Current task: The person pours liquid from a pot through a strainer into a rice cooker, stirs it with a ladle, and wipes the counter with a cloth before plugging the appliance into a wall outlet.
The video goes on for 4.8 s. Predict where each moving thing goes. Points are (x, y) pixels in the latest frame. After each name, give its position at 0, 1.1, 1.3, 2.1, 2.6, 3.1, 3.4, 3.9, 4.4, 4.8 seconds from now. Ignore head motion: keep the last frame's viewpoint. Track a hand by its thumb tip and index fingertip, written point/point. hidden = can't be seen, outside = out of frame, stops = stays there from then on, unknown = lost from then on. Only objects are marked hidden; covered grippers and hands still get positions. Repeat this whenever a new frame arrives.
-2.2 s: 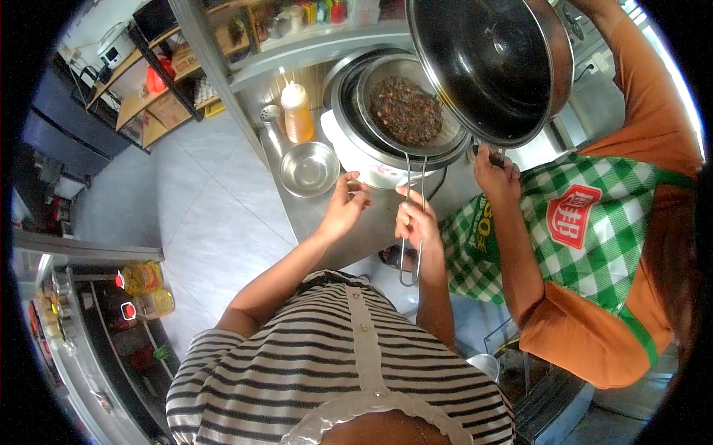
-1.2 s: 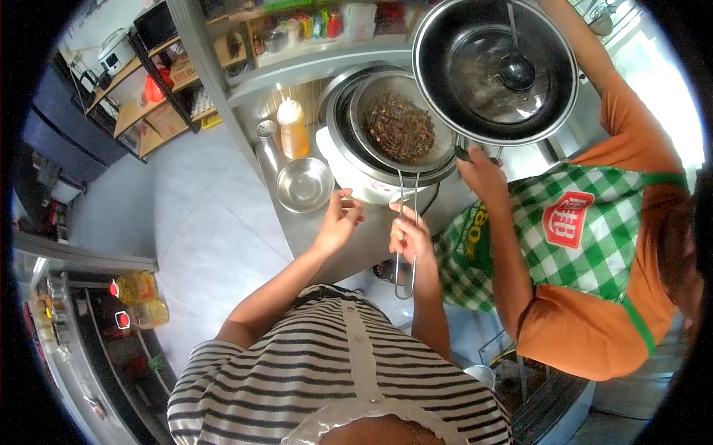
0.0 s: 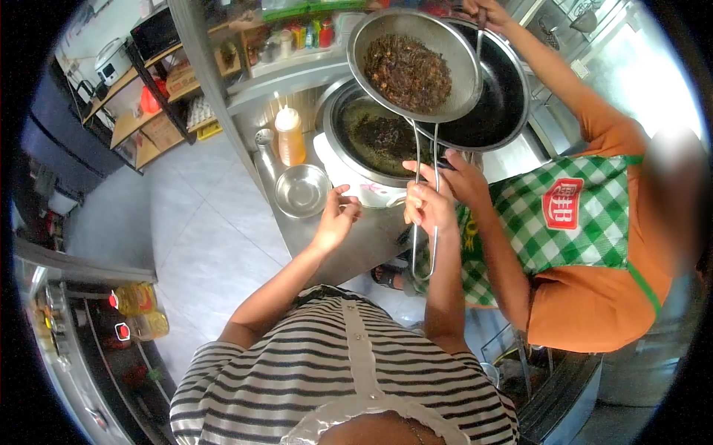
metal mesh strainer with wire handle: (414, 73) (468, 95) (488, 96) (575, 113) stops
black power plug with cord: hidden (402, 239) (402, 239) (402, 239) (402, 239) (402, 239) (402, 239) (402, 239) (407, 230) (379, 233)
left hand: (355, 204)/(347, 188) (358, 204)/(351, 190) (351, 198)/(344, 187) (357, 205)/(359, 204) (391, 240)/(392, 243) (479, 284)/(478, 287) (502, 288)/(498, 291) (504, 246)/(499, 249) (427, 232)/(420, 223) (394, 233)/(391, 228)
right hand: (417, 186)/(405, 166) (488, 150)/(456, 137) (512, 162)/(472, 138) (451, 245)/(440, 242) (452, 271)/(442, 268) (517, 319)/(512, 315) (524, 324)/(519, 320) (538, 269)/(531, 266) (528, 239)/(522, 239) (507, 265)/(501, 266)

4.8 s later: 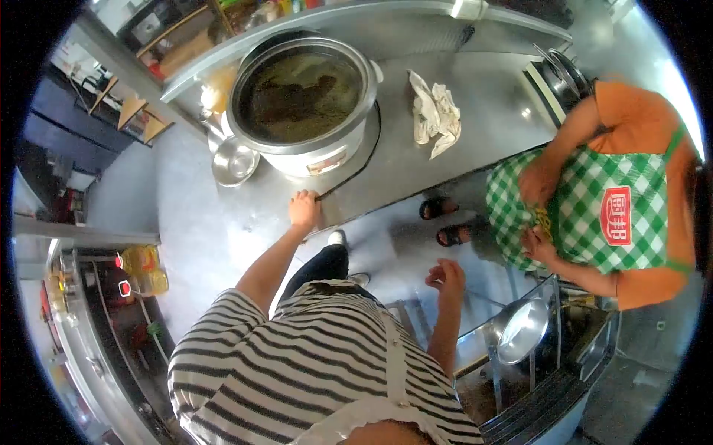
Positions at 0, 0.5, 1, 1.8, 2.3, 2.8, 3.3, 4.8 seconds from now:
metal ladle with wooden handle: (546, 46) (546, 46) (546, 46) (546, 46) (546, 46) (409, 50) (340, 30) (274, 103)
black power plug with cord: (309, 202) (249, 204) (294, 213) stops
left hand: (318, 203)/(316, 198) (258, 207)/(257, 201) (323, 219)/(323, 214) (432, 184)/(431, 180) (417, 173)/(415, 172) (433, 161)/(431, 158) (394, 175)/(390, 172) (212, 155)/(216, 153)
right hand: (446, 262)/(440, 261) (380, 232)/(378, 235) (447, 227)/(443, 230) (535, 161)/(529, 160) (506, 103)/(501, 104) (456, 35)/(431, 43) (341, 30)/(336, 27) (282, 106)/(282, 98)

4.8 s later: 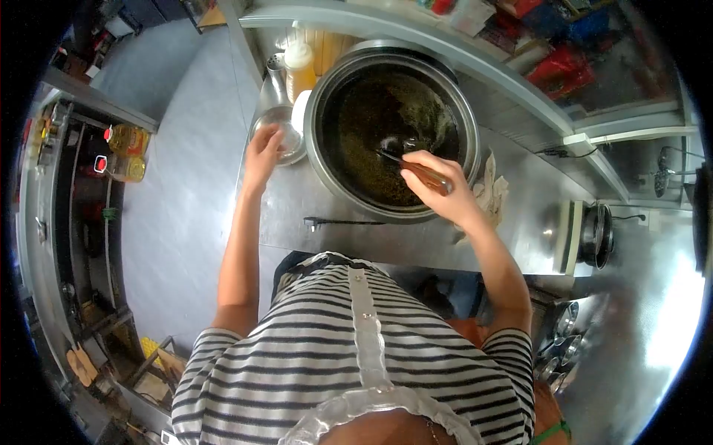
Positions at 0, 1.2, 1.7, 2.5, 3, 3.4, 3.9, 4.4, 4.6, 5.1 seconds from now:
metal ladle with wooden handle: (399, 161) (449, 159) (466, 155) (488, 149) (512, 147) (542, 197) (576, 325) (579, 371) (565, 335) (514, 170)
left hand: (278, 132)/(280, 127) (294, 153)/(296, 151) (310, 153)/(321, 155) (311, 152)/(321, 154) (310, 153)/(320, 154) (310, 149)/(321, 152) (309, 152)/(320, 154) (310, 155)/(320, 156) (312, 153)/(320, 154) (299, 170)/(305, 169)
right hand: (406, 174)/(408, 162) (477, 163)/(474, 157) (485, 185)/(489, 174) (528, 183)/(529, 174) (596, 181)/(584, 167) (687, 282)/(680, 243) unknown

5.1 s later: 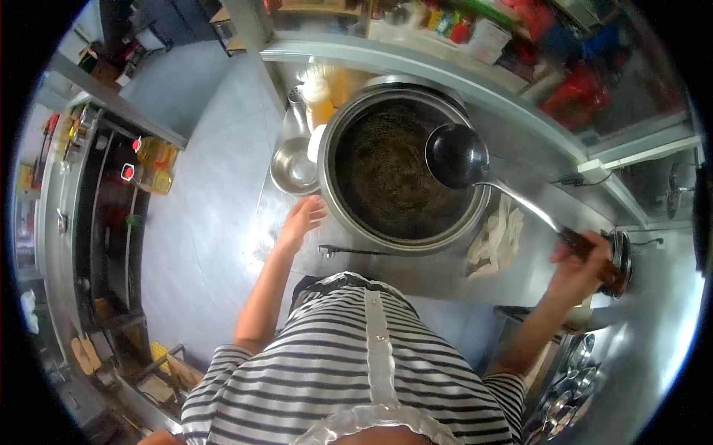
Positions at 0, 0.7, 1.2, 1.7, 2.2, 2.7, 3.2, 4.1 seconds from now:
metal ladle with wooden handle: (521, 201) (451, 222) (433, 230) (376, 209) (284, 215) (296, 217) (306, 215) (315, 222)
black power plug with cord: (326, 250) (326, 250) (326, 250) (326, 250) (326, 251) (325, 253) (425, 277) (597, 191)
left hand: (311, 199)/(318, 198) (317, 242)/(325, 240) (257, 231)/(267, 231) (262, 220)/(272, 222) (271, 222)/(282, 226) (299, 230)/(302, 236) (311, 229)/(312, 234) (305, 261)/(304, 259)
right hand: (604, 253)/(589, 233) (461, 267)/(464, 260) (421, 259)/(427, 252) (410, 275)/(417, 249) (295, 254)/(281, 242) (333, 260)/(333, 249) (425, 282)/(437, 275) (596, 194)/(587, 186)

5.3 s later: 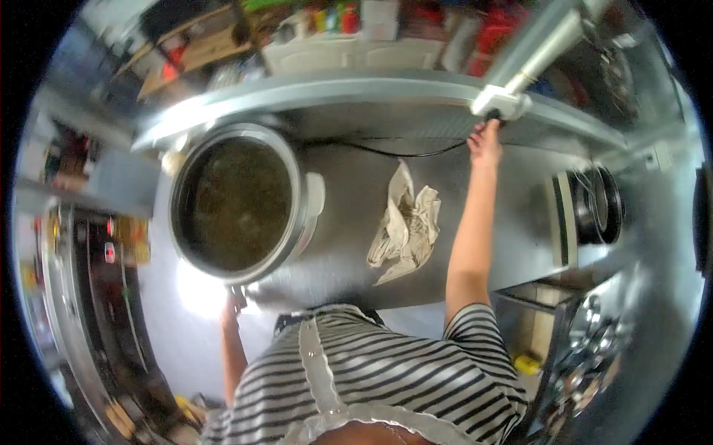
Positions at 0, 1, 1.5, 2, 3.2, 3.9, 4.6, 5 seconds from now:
off-white wiping cloth: (407, 225) (407, 225) (407, 225) (400, 233) (336, 267) (443, 193) (506, 251) (343, 271)
left hand: (231, 292)/(239, 301) (264, 276)/(272, 283) (255, 296)/(263, 300) (241, 313)/(249, 313) (233, 303)/(232, 301) (271, 337)/(265, 338) (299, 326)/(289, 321) (285, 346)/(280, 342)
right hand: (494, 121)/(483, 126) (421, 201)/(419, 202) (405, 234)/(404, 234) (392, 220)/(415, 200) (311, 277)/(306, 264) (436, 205)/(435, 189) (491, 254)/(503, 240) (334, 298)/(328, 280)

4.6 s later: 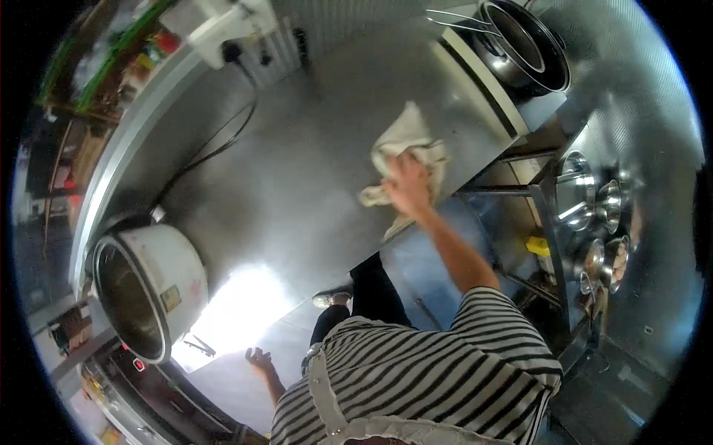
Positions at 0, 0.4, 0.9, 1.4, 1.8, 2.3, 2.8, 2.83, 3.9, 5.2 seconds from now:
off-white wiping cloth: (408, 165) (249, 288) (197, 199) (219, 209) (165, 196) (168, 200) stops
left hand: (257, 349)/(250, 348) (261, 370)/(257, 367) (293, 380)/(293, 379) (306, 379)/(305, 379) (306, 383)/(305, 383) (310, 380)/(311, 379) (302, 362)/(305, 361) (301, 359)/(303, 358) (289, 365)/(293, 360) (273, 350)/(271, 345)
right hand: (386, 183)/(392, 157) (254, 318)/(239, 306) (189, 211)/(178, 206) (242, 234)/(221, 224) (159, 205)/(158, 189) (174, 216)/(162, 201) (181, 206)/(180, 188) (185, 201)/(185, 183) (244, 300)/(247, 300) (479, 16)/(464, 11)

